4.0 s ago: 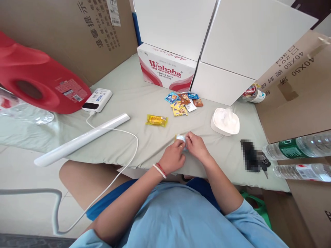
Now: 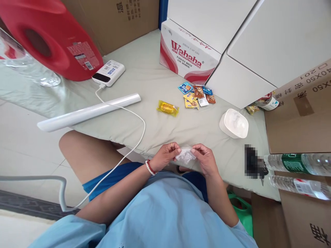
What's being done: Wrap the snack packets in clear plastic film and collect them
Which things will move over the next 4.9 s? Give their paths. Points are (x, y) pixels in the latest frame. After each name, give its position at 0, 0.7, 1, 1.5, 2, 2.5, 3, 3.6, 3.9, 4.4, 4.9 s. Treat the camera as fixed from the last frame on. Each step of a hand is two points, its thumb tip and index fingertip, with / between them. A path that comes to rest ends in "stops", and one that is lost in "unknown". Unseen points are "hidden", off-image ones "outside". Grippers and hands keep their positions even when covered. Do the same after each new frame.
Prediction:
clear plastic film sheet: (186, 154) (185, 154) (190, 146) (192, 146) (193, 148) (192, 154) (196, 140) (193, 139) (194, 147) (182, 146) (200, 155)
left hand: (183, 149)/(178, 153) (182, 147)/(178, 153) (179, 144)/(174, 150) (182, 146)/(178, 148) (183, 149)/(181, 136) (184, 139)/(180, 144) (195, 146)/(188, 147) (184, 139)/(178, 141) (179, 138)/(171, 139) (168, 135)/(163, 130) (198, 163)/(193, 141)
right hand: (192, 149)/(191, 150) (197, 152)/(197, 148) (197, 149)/(195, 150) (205, 148)/(205, 149) (204, 151)/(203, 151) (207, 152)/(206, 153) (200, 154)/(206, 140) (202, 157)/(203, 149) (214, 151)/(213, 151) (213, 151)/(213, 151) (220, 153)/(220, 153)

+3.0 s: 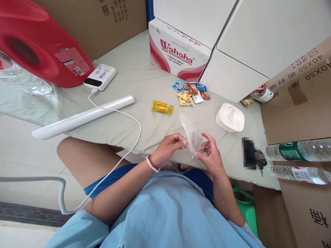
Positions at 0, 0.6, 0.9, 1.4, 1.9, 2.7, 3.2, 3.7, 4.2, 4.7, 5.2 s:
clear plastic film sheet: (190, 136) (188, 135) (189, 143) (177, 144) (195, 150) (203, 155) (203, 146) (181, 140) (183, 129) (181, 132) (180, 135)
left hand: (189, 142)/(183, 144) (179, 137)/(173, 139) (173, 136)/(166, 138) (163, 134)/(157, 129) (195, 159)/(188, 138) (190, 150)/(193, 148) (174, 133)/(173, 134) (166, 116)/(163, 117) (166, 121)/(151, 112) (168, 124)/(160, 108) (153, 142)/(147, 141)
right hand: (196, 150)/(201, 136) (198, 153)/(198, 145) (209, 146)/(209, 146) (209, 146)/(210, 146) (215, 147)/(216, 148) (219, 149)/(218, 149) (239, 142)/(240, 143) (216, 125)/(220, 127) (205, 126)/(204, 126) (182, 117)/(180, 112) (194, 112)/(193, 113)

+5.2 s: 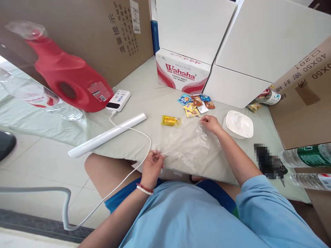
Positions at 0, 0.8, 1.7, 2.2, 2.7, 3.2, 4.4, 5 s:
clear plastic film sheet: (189, 145) (199, 151) (190, 146) stops
long yellow snack packet: (171, 121) (171, 121) (168, 112) (189, 138) (190, 133) (185, 134) stops
light blue snack packet: (185, 100) (185, 100) (185, 100) (185, 100) (185, 100) (180, 100) (193, 136) (191, 138)
left hand: (164, 154)/(159, 153) (185, 148)/(184, 138) (180, 146)/(180, 136) (179, 145)/(178, 134) (173, 143)/(175, 133) stops
right hand: (201, 121)/(200, 122) (217, 168)/(209, 161) (169, 117)/(169, 110) (191, 143)/(189, 133) (190, 137)/(188, 127) (174, 103)/(181, 97) (191, 140)/(192, 129) (194, 142)/(187, 132)

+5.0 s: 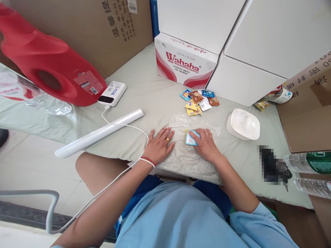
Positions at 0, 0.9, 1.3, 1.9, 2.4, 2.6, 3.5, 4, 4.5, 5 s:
clear plastic film sheet: (190, 147) (190, 147) (190, 147) (190, 146) (193, 134) (193, 133) (190, 135) (184, 138) (186, 139) (198, 143)
long yellow snack packet: (186, 136) (186, 136) (186, 136) (186, 136) (186, 136) (186, 136) (202, 143) (196, 148) (192, 143) hidden
left hand: (174, 143)/(176, 132) (174, 143)/(175, 132) (174, 143)/(175, 131) (159, 166)/(161, 167) (171, 129)/(170, 128) (174, 122)/(174, 122) (195, 140)/(196, 138) (192, 142)/(192, 145) (170, 119)/(170, 123) (188, 139)/(188, 140)
right hand: (196, 143)/(189, 132) (191, 144)/(186, 133) (190, 146)/(186, 132) (209, 180)/(204, 177) (219, 142)/(217, 143) (218, 136)/(216, 138) (196, 122)/(197, 122) (197, 143)/(194, 145) (195, 149)/(189, 152) (194, 149)/(189, 152)

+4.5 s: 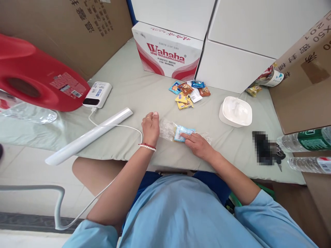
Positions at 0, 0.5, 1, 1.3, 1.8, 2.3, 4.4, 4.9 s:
clear plastic film sheet: (178, 133) (189, 135) (190, 134) (190, 135) (183, 131) (185, 132) (259, 90) (261, 90)
long yellow snack packet: (184, 136) hidden hidden hidden (183, 134) (186, 138) (259, 90) (261, 90)
left hand: (159, 115)/(160, 118) (179, 133)/(180, 133) (191, 141)/(192, 131) (191, 144)/(194, 134) (189, 147)/(191, 139) (183, 128)/(179, 127) unknown
right hand: (188, 141)/(183, 145) (186, 142)/(182, 145) (200, 129)/(196, 129) (200, 141)/(202, 139) (190, 128)/(190, 129) (188, 128)/(188, 129) (270, 89)/(267, 92) (267, 122)/(267, 124)

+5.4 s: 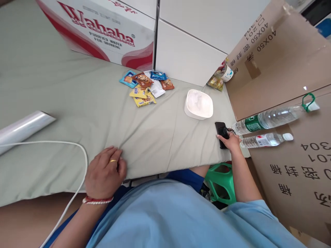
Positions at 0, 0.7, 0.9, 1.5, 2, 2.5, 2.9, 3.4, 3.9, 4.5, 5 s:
clear plastic film sheet: (200, 104) (200, 104) (200, 104) (200, 102) (201, 102) (206, 105) (204, 105) (205, 106) (189, 144) (156, 161) (153, 165)
left hand: (121, 159)/(125, 148) (122, 160)/(126, 150) (121, 160)/(125, 150) (120, 160)/(125, 151) (120, 159)/(125, 151) (120, 159)/(125, 151) (120, 159)/(125, 151) (121, 160)/(126, 150) (142, 169)/(144, 160) (141, 160)/(139, 160) (141, 166)/(136, 170)

